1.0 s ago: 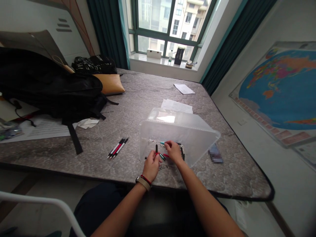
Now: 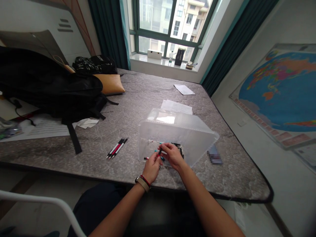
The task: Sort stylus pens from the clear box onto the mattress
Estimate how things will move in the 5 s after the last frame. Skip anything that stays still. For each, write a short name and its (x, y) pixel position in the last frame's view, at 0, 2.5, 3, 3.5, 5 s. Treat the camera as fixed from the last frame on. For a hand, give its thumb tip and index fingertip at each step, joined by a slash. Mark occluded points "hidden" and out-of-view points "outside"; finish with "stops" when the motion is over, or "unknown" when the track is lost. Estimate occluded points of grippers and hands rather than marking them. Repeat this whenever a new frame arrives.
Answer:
red stylus pen with black grip: (159, 153) (152, 146) (147, 146) (151, 147) (162, 155)
left hand: (161, 157)/(163, 158) (156, 150)/(157, 147) (151, 147)/(152, 144) (156, 149)/(155, 145) (165, 158)/(167, 154)

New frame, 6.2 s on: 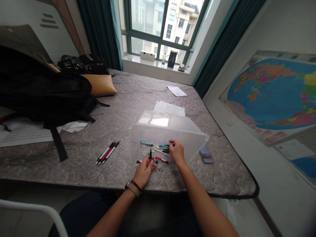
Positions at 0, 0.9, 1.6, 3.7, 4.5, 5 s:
red stylus pen with black grip: (150, 157) (153, 158) (161, 159) (147, 148) (151, 153) (152, 154)
left hand: (154, 161)/(155, 159) (155, 160)/(158, 162) (163, 163)/(164, 165) (149, 149)/(151, 144) (153, 149)/(150, 151) (153, 151)/(150, 153)
right hand: (171, 144)/(169, 142) (156, 151)/(154, 151) (166, 148)/(164, 149) (146, 145)/(145, 145) (165, 158)/(164, 156) (163, 159)/(162, 159)

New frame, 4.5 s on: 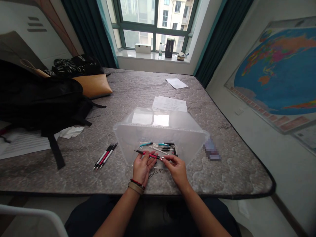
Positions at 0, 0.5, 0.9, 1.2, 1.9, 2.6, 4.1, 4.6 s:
right hand: (164, 160)/(163, 157) (162, 161)/(161, 160) (164, 159)/(161, 166) (166, 157)/(162, 162) (159, 162)/(158, 161) (163, 154)/(162, 152) (164, 155)/(162, 162) (163, 156)/(164, 159)

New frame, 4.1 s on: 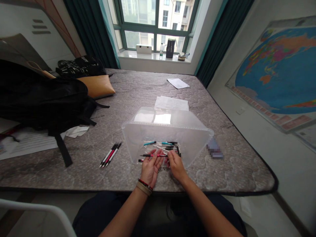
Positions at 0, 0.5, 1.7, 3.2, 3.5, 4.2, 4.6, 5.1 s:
red stylus pen with black grip: (154, 155) (154, 155) (154, 155) (100, 157) (102, 153) hidden hidden hidden
left hand: (157, 153)/(155, 150) (157, 153)/(154, 150) (157, 153)/(155, 150) (103, 158)/(103, 158) (108, 151)/(105, 150) (112, 170)/(114, 153) (119, 163)/(123, 149) (120, 159)/(119, 148)
right hand: (168, 153)/(166, 159) (168, 154)/(168, 156) (168, 153)/(166, 159) (164, 175)/(165, 180) stops

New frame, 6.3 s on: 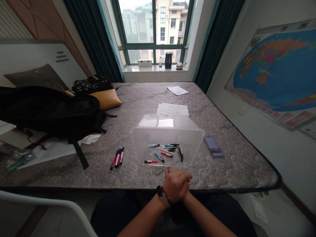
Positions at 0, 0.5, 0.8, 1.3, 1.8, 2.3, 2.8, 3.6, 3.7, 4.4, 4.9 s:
teal stylus pen barrel: (159, 157) (159, 157) (159, 157) (162, 153) (165, 147) (158, 154) stops
left hand: (189, 182)/(195, 179) (174, 163)/(180, 160) (172, 162)/(178, 159) (162, 154)/(163, 150) (162, 154)/(164, 155) (157, 154)/(160, 153) (159, 158)/(162, 159) (159, 157)/(164, 157) stops

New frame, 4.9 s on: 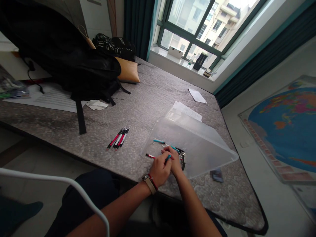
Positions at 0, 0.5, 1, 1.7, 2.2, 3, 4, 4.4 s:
teal stylus pen barrel: (168, 157) (170, 159) (172, 161) (181, 181) (182, 181) (182, 182) (159, 149) (157, 148)
left hand: (170, 159)/(175, 159) (172, 160)/(177, 158) (174, 162)/(179, 162) (182, 183)/(187, 182) (183, 185)/(186, 184) (183, 185)/(186, 184) (165, 147)/(166, 146) (163, 147)/(164, 147)
right hand: (162, 151)/(163, 152) (173, 157)/(170, 158) (188, 150)/(185, 148) (180, 154)/(179, 152) (186, 152)/(185, 148) (179, 155)/(177, 151) (188, 151)/(185, 148) (186, 154)/(182, 150)

